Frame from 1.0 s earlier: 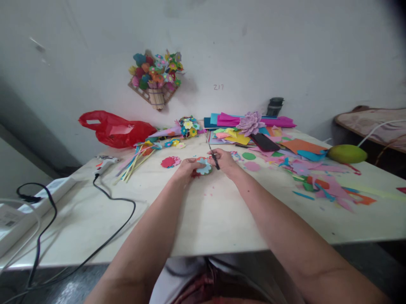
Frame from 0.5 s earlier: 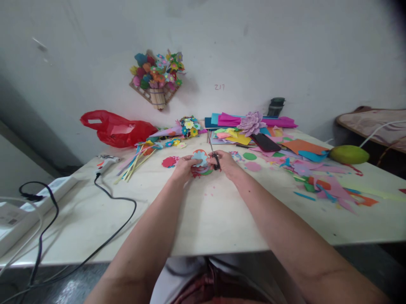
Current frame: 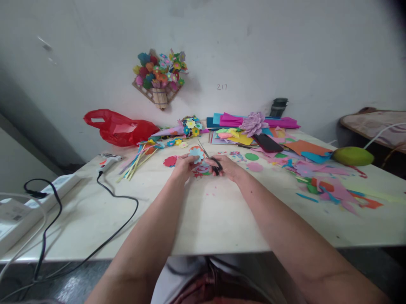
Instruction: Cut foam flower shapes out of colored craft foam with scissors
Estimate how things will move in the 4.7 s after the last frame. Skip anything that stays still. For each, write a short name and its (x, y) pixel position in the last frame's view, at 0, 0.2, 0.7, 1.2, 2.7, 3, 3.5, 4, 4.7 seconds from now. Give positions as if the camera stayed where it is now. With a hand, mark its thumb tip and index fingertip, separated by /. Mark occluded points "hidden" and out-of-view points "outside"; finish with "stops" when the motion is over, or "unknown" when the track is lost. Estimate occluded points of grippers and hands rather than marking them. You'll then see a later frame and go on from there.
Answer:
right hand: (204, 161)/(207, 165) (204, 163)/(208, 167) (204, 165)/(210, 169) (204, 167)/(209, 170) stops

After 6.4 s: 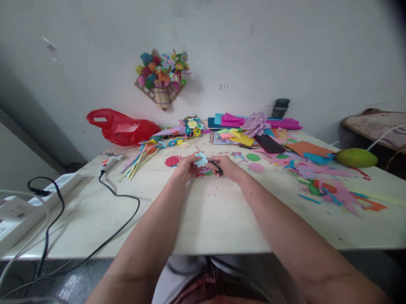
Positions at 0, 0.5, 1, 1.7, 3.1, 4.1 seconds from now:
black-handled scissors: (213, 163) (212, 162) (212, 161) (217, 156) (211, 161) (203, 161)
light blue foam flower: (200, 159) (199, 159) (198, 159) (203, 163) (195, 153) (189, 151)
left hand: (201, 158)/(200, 156) (199, 158)/(199, 155) (199, 158)/(198, 156) (205, 164)/(204, 163) (198, 156)/(196, 154) (191, 155)/(190, 152)
right hand: (203, 167)/(208, 167) (204, 167)/(208, 168) (204, 166)/(209, 167) (209, 162)/(212, 154) (206, 164)/(209, 168) (200, 156)/(198, 163)

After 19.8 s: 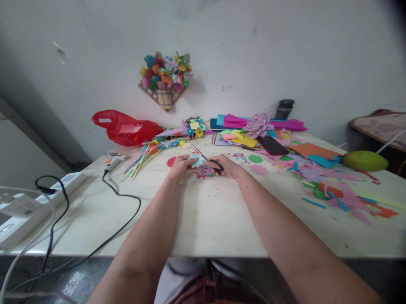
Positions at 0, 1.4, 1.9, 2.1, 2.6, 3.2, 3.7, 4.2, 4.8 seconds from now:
light blue foam flower: (197, 160) (192, 158) (193, 158) (193, 158) (191, 156) stops

